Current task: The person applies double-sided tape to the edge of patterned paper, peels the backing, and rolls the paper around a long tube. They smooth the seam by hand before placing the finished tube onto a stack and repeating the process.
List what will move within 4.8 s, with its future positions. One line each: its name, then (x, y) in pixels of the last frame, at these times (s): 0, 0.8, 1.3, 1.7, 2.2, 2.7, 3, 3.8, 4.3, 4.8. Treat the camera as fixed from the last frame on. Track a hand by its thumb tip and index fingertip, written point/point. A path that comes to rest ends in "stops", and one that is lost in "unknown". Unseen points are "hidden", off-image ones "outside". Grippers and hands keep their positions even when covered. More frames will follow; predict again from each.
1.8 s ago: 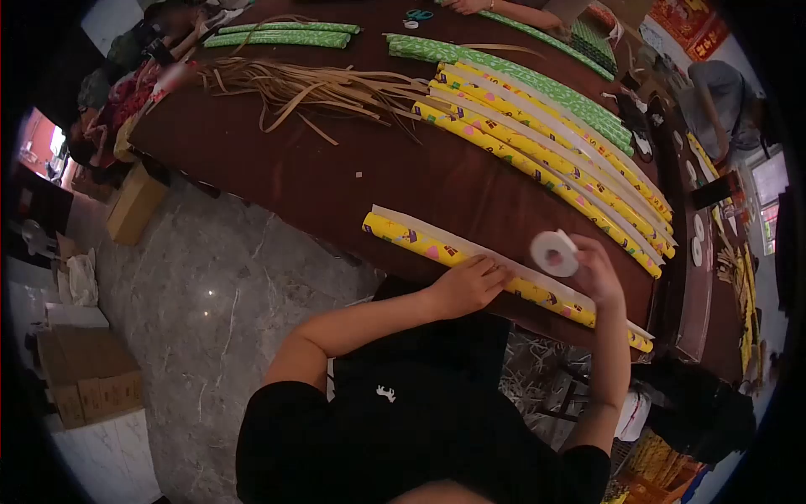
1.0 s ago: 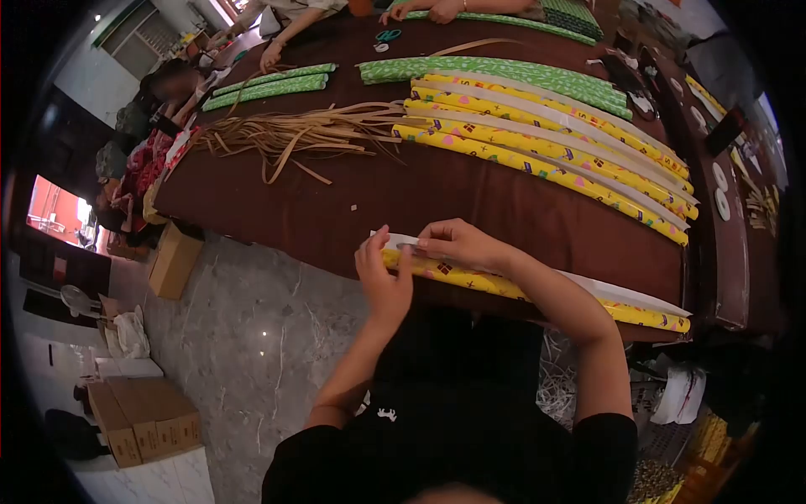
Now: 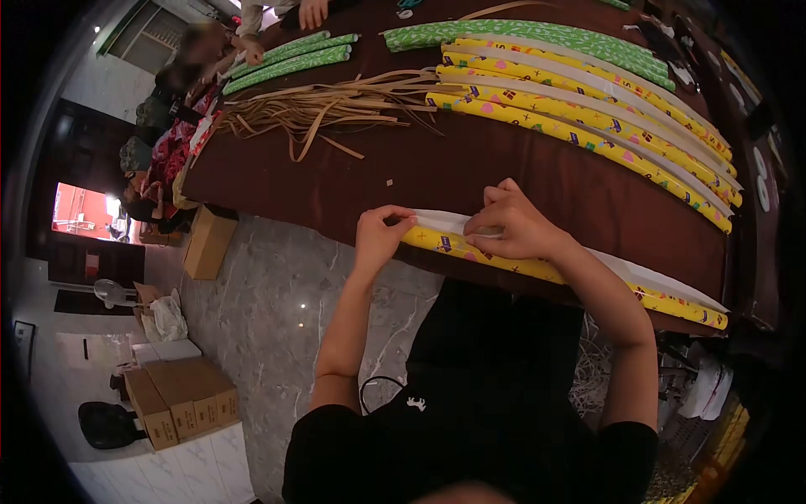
white double-sided tape roll: (484, 231) (480, 214) (480, 214) (481, 213) (480, 213) (499, 213) (597, 229) (607, 254) (601, 254) (598, 252)
yellow patterned paper tube: (554, 270) (556, 267) (556, 267) (559, 268) (557, 267) (559, 267) (553, 267) (571, 271) stops
left hand: (413, 218)/(410, 213) (411, 211)/(404, 201) (411, 211)/(401, 200) (412, 209)/(402, 201) (397, 206)/(391, 199) (453, 239)/(452, 221) (459, 250)/(458, 223) (457, 248)/(457, 224) (462, 248)/(460, 223) (567, 269)/(560, 249)
right hand: (474, 244)/(473, 238) (470, 229)/(469, 224) (470, 226)/(477, 223) (471, 225)/(482, 224) (469, 227)/(475, 222) (478, 218)/(479, 191) (574, 219)/(587, 204) (588, 247)/(609, 235) (583, 246)/(600, 231) (583, 246)/(601, 230)

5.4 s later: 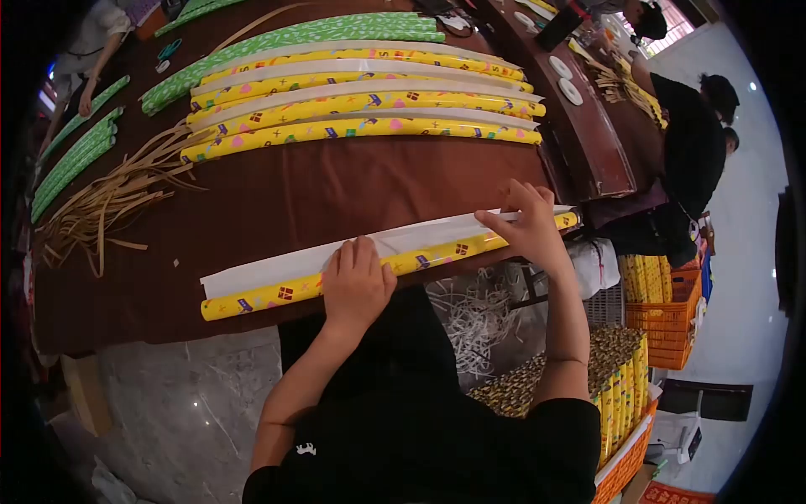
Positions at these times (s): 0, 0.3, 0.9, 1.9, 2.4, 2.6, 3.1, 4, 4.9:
white double-sided tape roll: (514, 215) (529, 211) (506, 212) (448, 224) (451, 225) (514, 221) (527, 217) (512, 212) (553, 208)
yellow patterned paper tube: (416, 255) (431, 252) (436, 250) (389, 262) (385, 268) (389, 264) (408, 260) (410, 260) (430, 257)
left hand: (385, 265)/(369, 244) (383, 268)/(368, 242) (382, 266)/(368, 242) (305, 286)/(294, 262) (425, 254)/(415, 237) (426, 256)/(412, 235) (423, 257)/(411, 234) (465, 248)/(457, 225) (497, 243)/(487, 219)
right hand: (481, 216)/(500, 204) (492, 220)/(513, 206) (484, 211)/(503, 196) (424, 223)/(446, 208) (430, 223)/(451, 207) (490, 222)/(512, 210) (506, 213)/(526, 205) (497, 209)/(513, 201) (536, 208)/(553, 199)

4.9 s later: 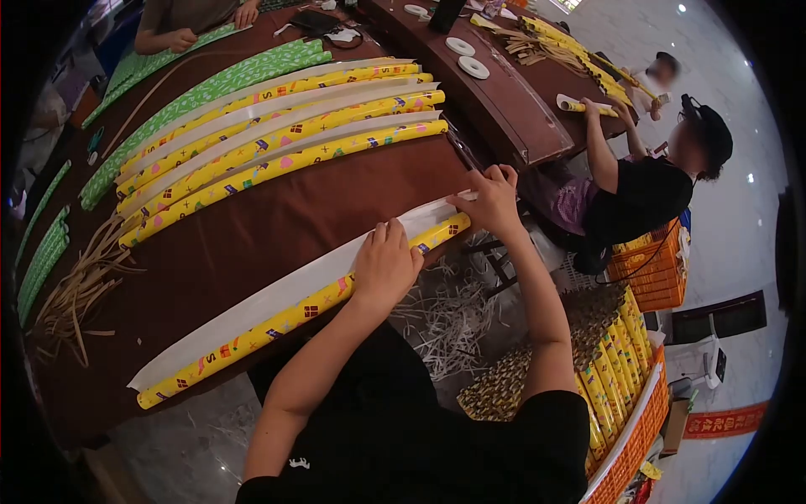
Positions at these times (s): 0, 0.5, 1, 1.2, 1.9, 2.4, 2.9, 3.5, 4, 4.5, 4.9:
white double-sided tape roll: (471, 194) (462, 196) (460, 195) (467, 190) (464, 181) hidden hidden hidden (468, 171) (462, 184) (424, 157)
yellow patterned paper tube: (349, 282) (348, 280) (337, 278) (335, 278) (330, 285) (276, 305) (273, 304) (276, 304) (278, 303) (313, 291) (314, 292)
left hand: (415, 250)/(398, 228) (413, 251)/(399, 226) (428, 205)/(427, 192) (433, 202)/(431, 189) (445, 199)/(439, 195) (447, 201)/(443, 201) (450, 199)/(447, 200) (446, 195)/(444, 197) (449, 197)/(446, 199) (448, 200)/(442, 197) (443, 201)/(439, 187)
right hand: (452, 200)/(468, 185) (448, 197)/(462, 184) (449, 197)/(462, 182) (466, 197)/(469, 185) (459, 200)/(456, 191) (461, 196)/(461, 191) (464, 188)/(465, 186) (467, 185)/(466, 181) (463, 183)/(456, 175) (465, 196)/(472, 171) (438, 157)/(444, 148)

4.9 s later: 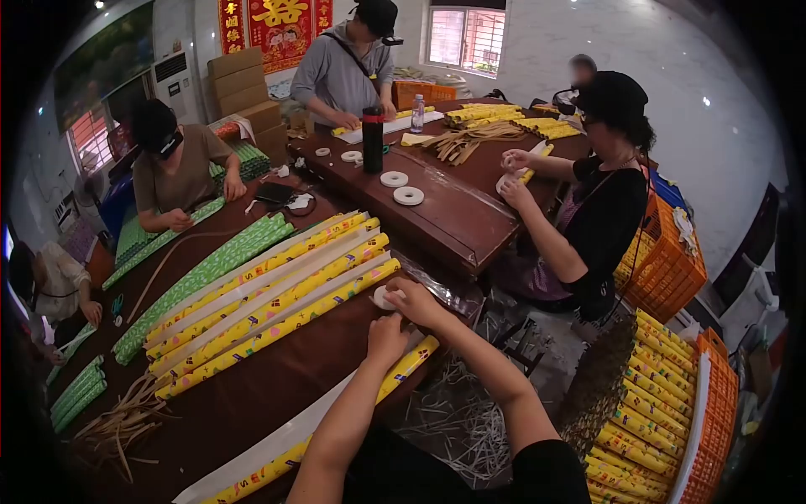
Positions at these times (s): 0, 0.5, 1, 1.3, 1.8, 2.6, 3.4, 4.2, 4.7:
yellow patterned paper tube: (321, 427) (319, 430) (282, 442) (280, 445) (265, 458) (286, 450) stops
left hand: (410, 329)/(403, 318) (392, 293)/(401, 294) (304, 447)/(283, 436) (237, 474)/(227, 475) (239, 477)/(228, 476) (188, 490)/(171, 486) (185, 492)/(165, 483) (180, 492)/(157, 481) (178, 488)/(162, 478)
right hand: (387, 297)/(392, 287) (387, 402)/(374, 382) (394, 377)/(380, 361) (395, 373)/(383, 358) (209, 453)/(199, 442) (190, 483)/(186, 479) (186, 487)/(183, 484) (173, 473)/(176, 471) (172, 474)/(177, 474)

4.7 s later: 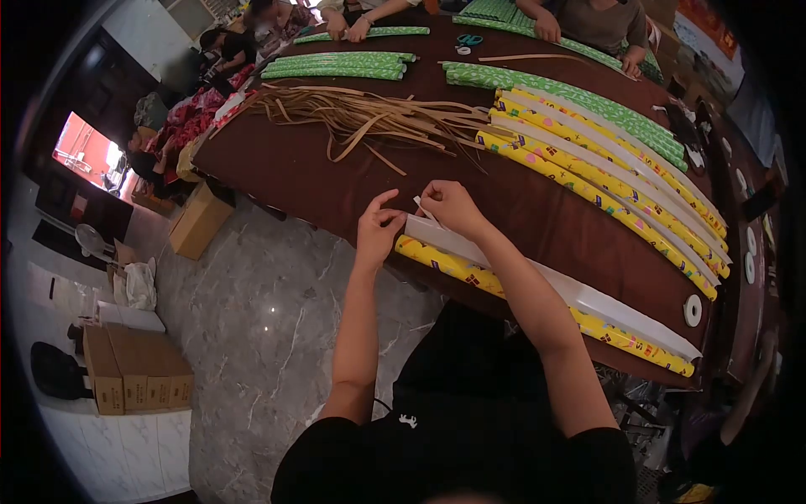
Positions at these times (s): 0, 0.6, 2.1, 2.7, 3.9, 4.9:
yellow patterned paper tube: (549, 305) (553, 305) hidden (616, 331) (557, 306) (555, 301)
left hand: (404, 216)/(397, 192) (406, 213)/(414, 191) unknown

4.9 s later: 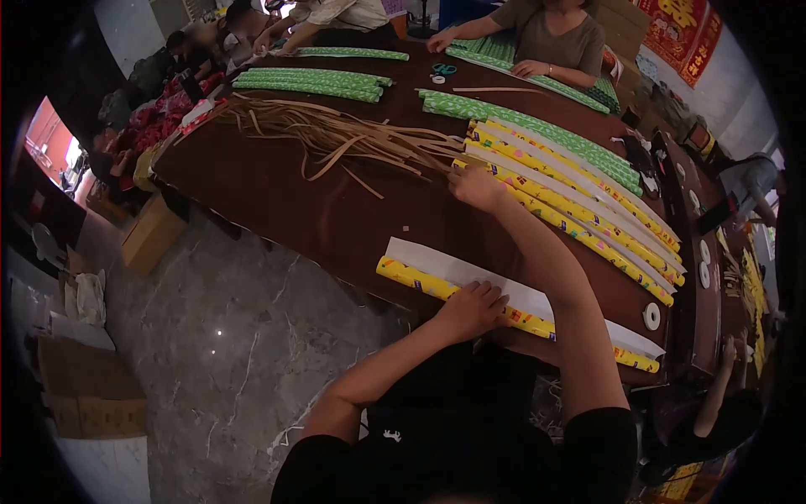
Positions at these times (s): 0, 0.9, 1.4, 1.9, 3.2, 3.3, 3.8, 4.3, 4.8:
yellow patterned paper tube: (526, 316) (530, 319) (540, 320) (533, 320) (548, 317) (541, 315) stops
long brown paper strip: hidden (387, 146) (407, 102) (539, 220) (502, 309) (501, 309) (486, 313) (490, 313) (478, 316)
left hand: (504, 324)/(504, 298) (503, 324)/(506, 300) (504, 324)/(506, 299) (506, 324)/(508, 297) (425, 279)/(429, 261) (419, 267)/(416, 255) (394, 252)/(392, 244) (386, 243)/(383, 233) (380, 246)/(381, 239)
right hand: (459, 190)/(459, 188) (431, 149)/(434, 155) (498, 87)/(496, 96) unknown

